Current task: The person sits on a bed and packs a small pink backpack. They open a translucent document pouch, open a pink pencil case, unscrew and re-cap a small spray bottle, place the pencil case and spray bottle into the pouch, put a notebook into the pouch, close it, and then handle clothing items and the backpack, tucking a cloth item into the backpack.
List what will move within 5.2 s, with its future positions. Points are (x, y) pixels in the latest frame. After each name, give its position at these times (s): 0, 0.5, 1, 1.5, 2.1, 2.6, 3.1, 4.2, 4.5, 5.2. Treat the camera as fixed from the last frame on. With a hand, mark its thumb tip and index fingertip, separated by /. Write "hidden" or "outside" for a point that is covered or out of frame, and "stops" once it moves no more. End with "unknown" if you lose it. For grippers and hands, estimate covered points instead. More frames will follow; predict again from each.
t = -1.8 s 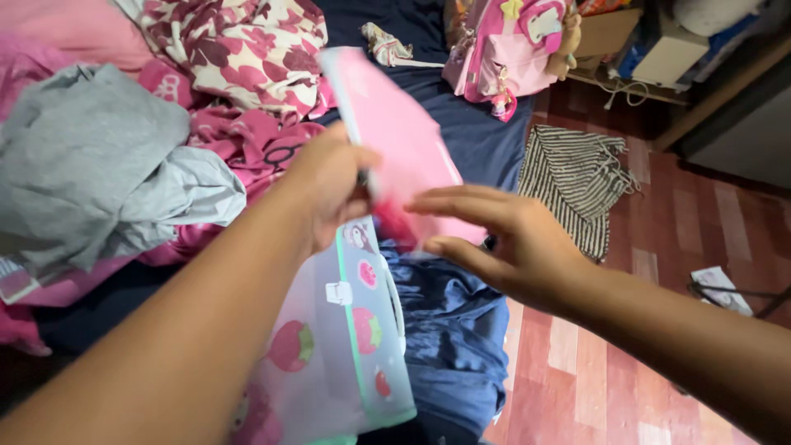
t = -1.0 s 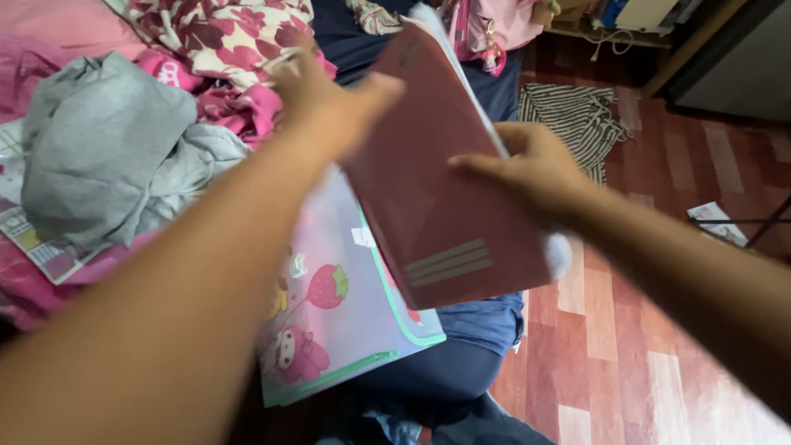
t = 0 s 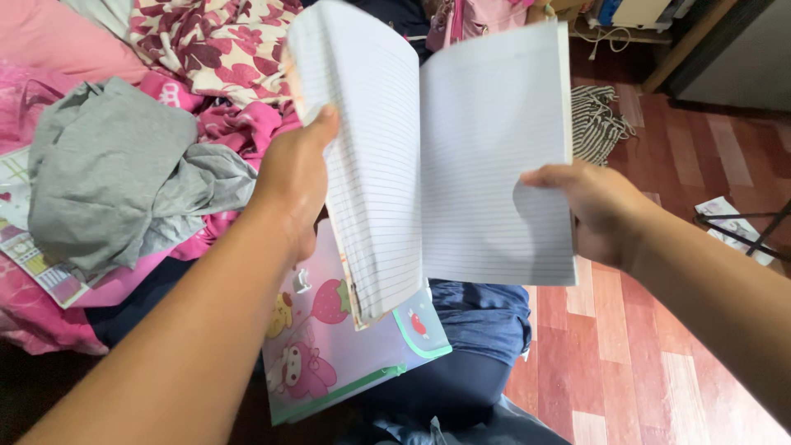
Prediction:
pink notebook: (426, 167) (406, 175) (387, 174) (416, 195) (407, 185) (407, 165) (406, 169) (413, 173) stops
left hand: (331, 105)/(365, 125) (296, 101)/(322, 125) (281, 129)/(310, 159) (307, 185)/(280, 161) (360, 154)/(348, 118) (316, 147)/(303, 107) (302, 150)/(289, 111) (293, 158)/(275, 122) stops
right hand: (532, 174)/(516, 183) (527, 146)/(486, 173) (466, 130)/(439, 151) (525, 145)/(518, 164) (417, 194)/(437, 196) (499, 169)/(493, 151) (517, 178)/(521, 144) (529, 179)/(533, 145) stops

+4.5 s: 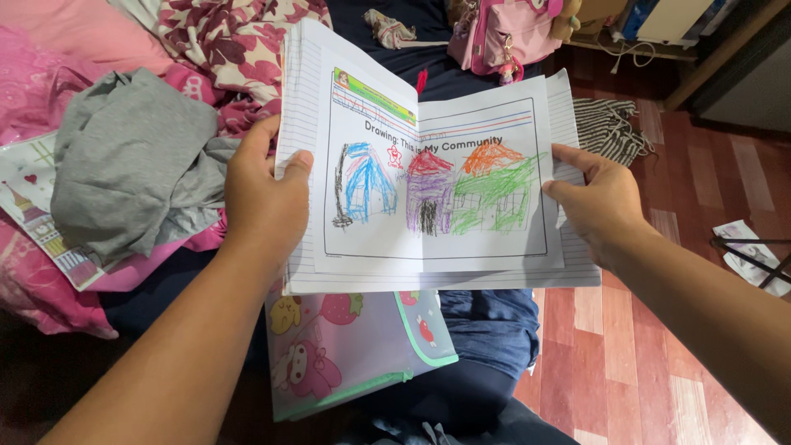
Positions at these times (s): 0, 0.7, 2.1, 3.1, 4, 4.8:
pink notebook: (430, 173) (429, 173) (411, 174) (418, 174) (583, 232) (490, 172)
translucent cartoon document pouch: (352, 334) (352, 334) (352, 334) (352, 334) (356, 279) (364, 284)
left hand: (308, 157)/(294, 119) (308, 155)/(294, 118) (273, 163)/(259, 128) (323, 146)/(311, 110) (381, 248)/(365, 252) (472, 302)/(456, 276)
right hand: (546, 185)/(550, 152) (550, 187)/(554, 154) (546, 182)/(556, 135) (526, 180)/(533, 175) (614, 210)/(606, 214) (509, 160)/(505, 156)

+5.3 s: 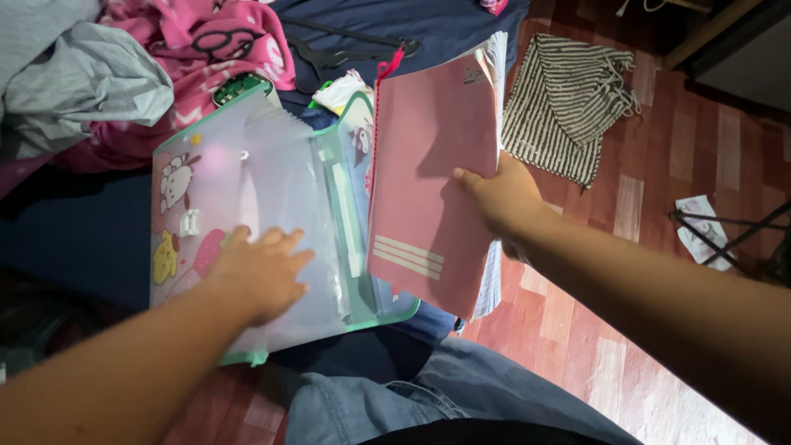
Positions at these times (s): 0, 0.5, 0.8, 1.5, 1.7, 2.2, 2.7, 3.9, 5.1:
pink notebook: (435, 183) (387, 196) (357, 202) (192, 109) (73, 110) (119, 229) (135, 236) (161, 243) hidden
translucent cartoon document pouch: (266, 222) (232, 235) (198, 242) (127, 262) (95, 296) (44, 274) (97, 263) (144, 240) (172, 251)
left hand: (301, 289)/(303, 261) (209, 277)/(221, 236) (182, 261)/(181, 240) (78, 263)/(34, 198) (66, 261)/(31, 200) (79, 256)/(61, 207) (68, 262)/(49, 228) (101, 258)/(104, 220) (230, 246)/(241, 246)
right hand: (459, 172)/(461, 165) (409, 185)/(411, 173) (383, 187)/(388, 177) (242, 17)/(279, 37) (117, 20)/(157, 34) (146, 198)/(173, 180) (156, 234)/(188, 208) (344, 255)/(367, 219) (253, 288)/(252, 248)

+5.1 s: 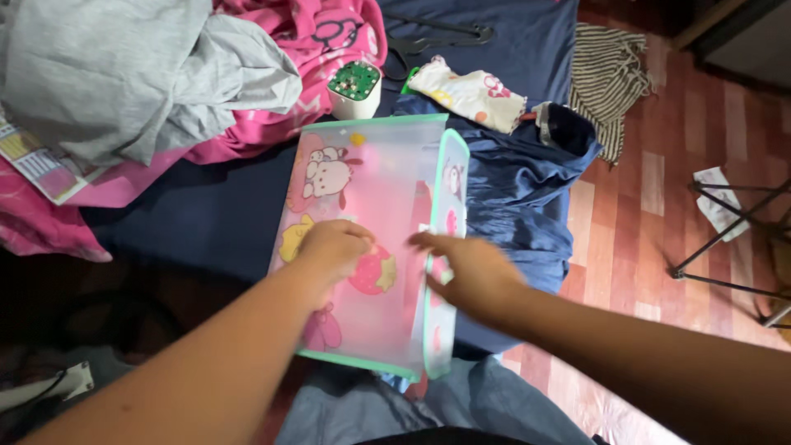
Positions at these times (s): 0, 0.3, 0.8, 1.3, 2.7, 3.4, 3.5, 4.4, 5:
translucent cartoon document pouch: (371, 245) (367, 244) (357, 228) (388, 197) (567, 43) (541, 73) (545, 74) (586, 80) (676, 41)
left hand: (368, 242)/(376, 242) (294, 236)/(292, 242) (317, 257)/(294, 261) (346, 221)/(343, 206) (399, 42)/(418, 53) (417, 77)/(411, 85) (432, 64)/(432, 79) (484, 33)/(473, 33) (481, 3)/outside
right hand: (430, 279)/(417, 242) (443, 262)/(448, 212) (425, 277)/(436, 210) (481, 206)/(465, 132) outside outside/(612, 3) (613, 13)/outside outside outside

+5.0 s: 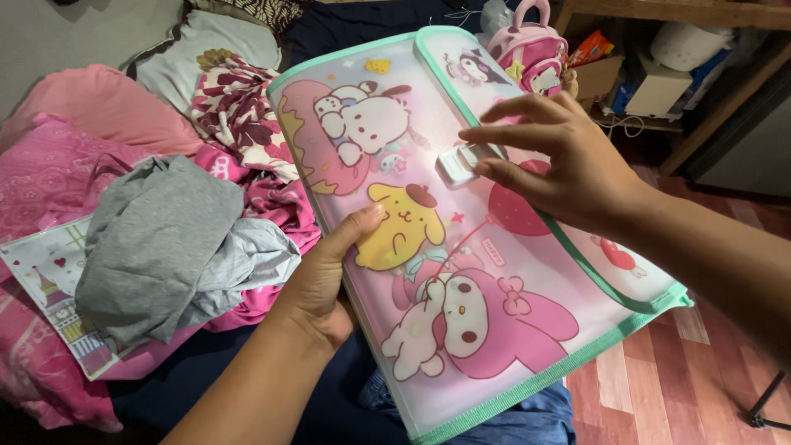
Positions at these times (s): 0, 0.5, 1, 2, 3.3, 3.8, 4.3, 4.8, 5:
translucent cartoon document pouch: (457, 229) (458, 239) (424, 222) (489, 265) (390, 179) (404, 180) stops
white cloth with mushroom print: (468, 239) (468, 239) (468, 239) (468, 239) (468, 239) (468, 239) (435, 239) (442, 270) (436, 253)
left hand: (378, 212)/(396, 198) (380, 220)/(394, 206) (395, 210)/(393, 196) (394, 268)/(419, 271) (333, 267)/(346, 276) (380, 248)/(392, 258) (398, 246)/(390, 218) (474, 213)/(467, 222) (409, 252)/(392, 243)
right hand: (482, 173)/(466, 140) (475, 182)/(464, 135) (442, 164)/(483, 102) (568, 181)/(555, 195) (409, 149)/(403, 153) (495, 264)/(492, 269) (457, 227)/(439, 245) (475, 230)/(457, 218) (502, 223)/(498, 222)

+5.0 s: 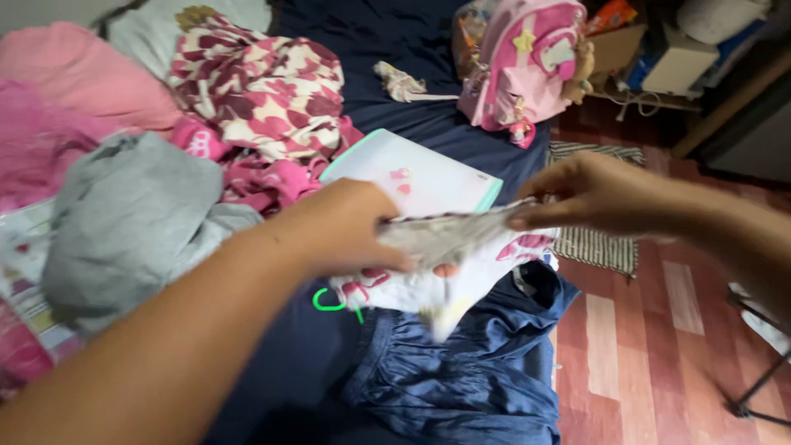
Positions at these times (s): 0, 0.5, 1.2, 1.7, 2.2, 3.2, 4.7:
white cloth with mushroom print: (439, 266) (391, 298) (475, 245) (485, 205) (487, 172) (746, 220) (680, 39)
left hand: (408, 267)/(389, 253) (332, 264)/(316, 258) (387, 167)/(365, 160) (413, 176)/(420, 143) (411, 168)/(395, 155) (641, 202)/(610, 213) outside
right hand: (514, 230)/(509, 225) (516, 224)/(516, 226) (537, 166)/(530, 179) (592, 174)/(564, 144) (596, 148)/(591, 146) outside (771, 10)/(746, 30)

